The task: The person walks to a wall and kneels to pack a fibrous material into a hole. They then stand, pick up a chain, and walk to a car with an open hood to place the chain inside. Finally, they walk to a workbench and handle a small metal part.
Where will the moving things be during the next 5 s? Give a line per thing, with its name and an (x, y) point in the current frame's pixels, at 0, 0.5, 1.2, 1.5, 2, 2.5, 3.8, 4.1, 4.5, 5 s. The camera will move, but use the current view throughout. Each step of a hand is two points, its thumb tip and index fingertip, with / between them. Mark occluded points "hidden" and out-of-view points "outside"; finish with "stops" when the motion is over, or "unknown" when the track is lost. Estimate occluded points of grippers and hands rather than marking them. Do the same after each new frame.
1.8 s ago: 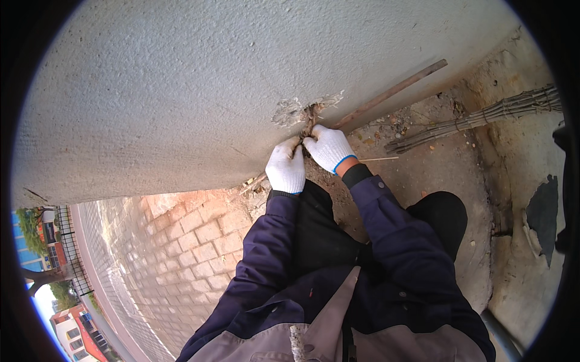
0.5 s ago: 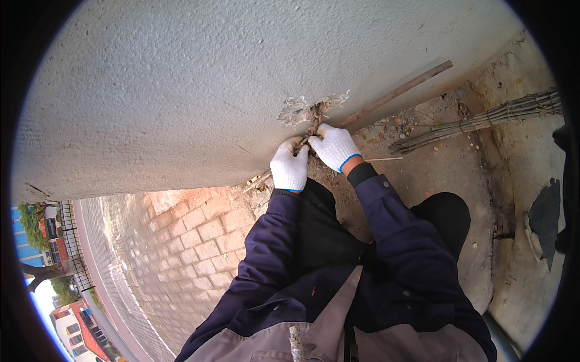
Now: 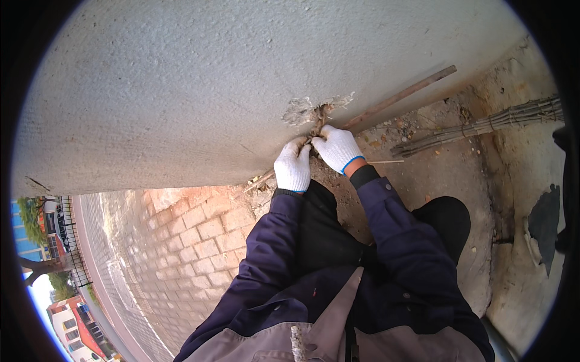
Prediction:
left hand: (308, 145)/(302, 139) (310, 140)/(306, 143) (314, 140)/(310, 139) (315, 143)/(312, 139) (314, 144)/(313, 137) (313, 146)/(313, 138) (302, 150)/(301, 141) (302, 151)/(303, 140) (310, 152)/(310, 142) (320, 158)/(321, 146)

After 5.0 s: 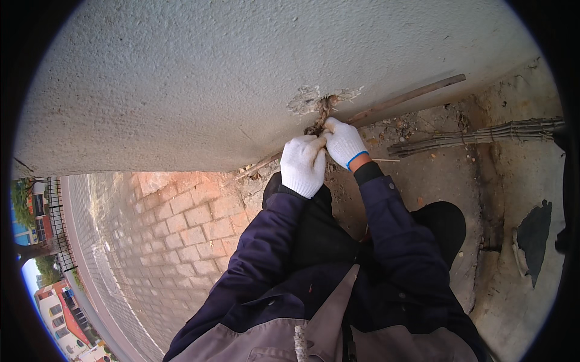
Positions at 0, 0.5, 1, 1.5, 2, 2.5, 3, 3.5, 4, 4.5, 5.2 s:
rusty metal chain with hook: (319, 122) (320, 125) (164, 48) stops
left hand: (320, 150)/(322, 138) (298, 137)/(296, 132) (286, 157)/(287, 143) (315, 307)/(334, 285) unknown
right hand: (325, 131)/(326, 128) (330, 132)/(327, 127) (388, 155)/(376, 136) (410, 153)/(404, 159) (419, 285)/(412, 282) (401, 289)/(398, 281) (194, 260)/(195, 253) (152, 180)/(162, 183) (145, 136)/(155, 140) (112, 109)/(120, 116) (142, 26)/(145, 30)

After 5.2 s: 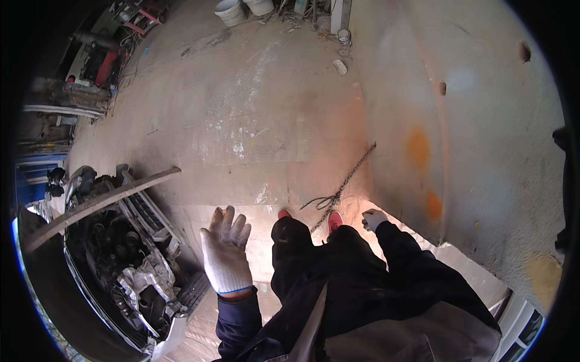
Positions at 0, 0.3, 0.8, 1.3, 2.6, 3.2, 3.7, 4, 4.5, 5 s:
rusty metal chain with hook: (338, 194) (338, 194) (338, 194) (338, 194) (349, 153) (316, 152) (324, 137) (324, 135) (325, 140) (319, 137)
lit cigarette: hidden hidden (211, 59) (250, 105) (276, 112) (280, 125) (273, 132) (270, 130) (250, 125) (229, 119)
left hand: (198, 230)/(219, 210) (202, 182)/(222, 175) (188, 71)/(214, 75) (237, 108)/(244, 115) (255, 125)/(261, 119) (264, 134)/(268, 130) (262, 142)/(265, 137) (260, 143)/(262, 137) (265, 143)/(266, 137) (227, 127)/(229, 127)
right hand: (363, 214)/(361, 215) (367, 214)/(365, 215) (330, 219)/(329, 219) (329, 193)/(331, 198) (352, 148)/(347, 150) (309, 145)/(307, 152) (313, 134)/(316, 143) (313, 133)/(318, 142) (312, 152)/(316, 154) (333, 183)/(331, 185)

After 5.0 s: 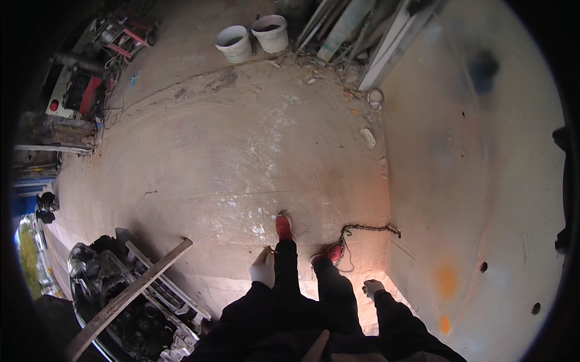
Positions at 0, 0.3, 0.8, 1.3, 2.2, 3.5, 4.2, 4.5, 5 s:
lit cigarette: (273, 252) (237, 268) hidden hidden hidden (72, 193) hidden hidden hidden
left hand: (269, 254)/(268, 249) (223, 238)/(235, 229) unknown
right hand: (363, 281)/(362, 283) (377, 251)/(375, 251) (356, 222)/(357, 222) (324, 130)/(324, 134) (246, 100)/(249, 101) (98, 142)/(102, 142) (78, 213)/(82, 216) (77, 232)/(82, 233) (66, 257)/(77, 270)

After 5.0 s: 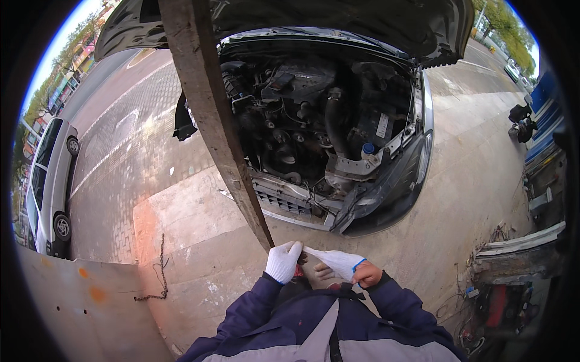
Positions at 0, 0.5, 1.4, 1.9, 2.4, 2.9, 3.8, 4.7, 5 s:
left hand: (299, 244)/(303, 254) (216, 255)/(226, 260) (277, 310)/(285, 307) (275, 306)/(283, 304) (279, 310)/(287, 308) (279, 309)/(286, 308) (246, 289)/(252, 290) (231, 341)/(230, 343) (226, 351)/(227, 353)
right hand: (344, 275)/(318, 254) (328, 159)/(323, 155) (293, 85)/(307, 86) (297, 82)/(312, 84) (301, 79)/(316, 81) (300, 78)/(316, 80) (288, 174)/(288, 178) outside/(216, 359) outside

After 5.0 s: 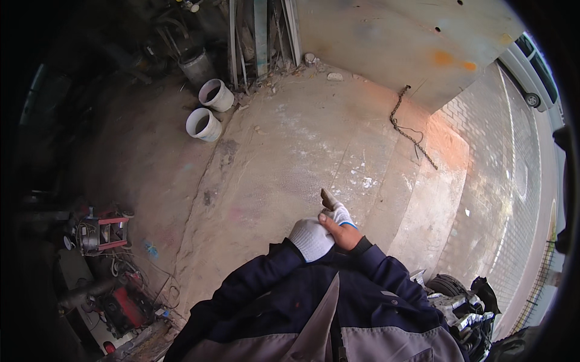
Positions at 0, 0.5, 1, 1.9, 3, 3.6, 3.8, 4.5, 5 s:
left hand: (330, 235)/(325, 229) (333, 221)/(332, 220) (237, 180)/(251, 177) (172, 222)/(175, 221) (134, 227)/(140, 229) (131, 212)/(136, 210) (121, 215)/(126, 215) (78, 228)/(73, 238) (77, 229)/(76, 238)
right hand: (319, 218)/(323, 194) (318, 156)/(297, 164) (207, 134)/(184, 166) (138, 135)/(139, 149) (147, 138)/(148, 136) (113, 147)/(115, 148) (114, 149)/(116, 149) (100, 170)/(99, 168) (77, 201)/(80, 203)

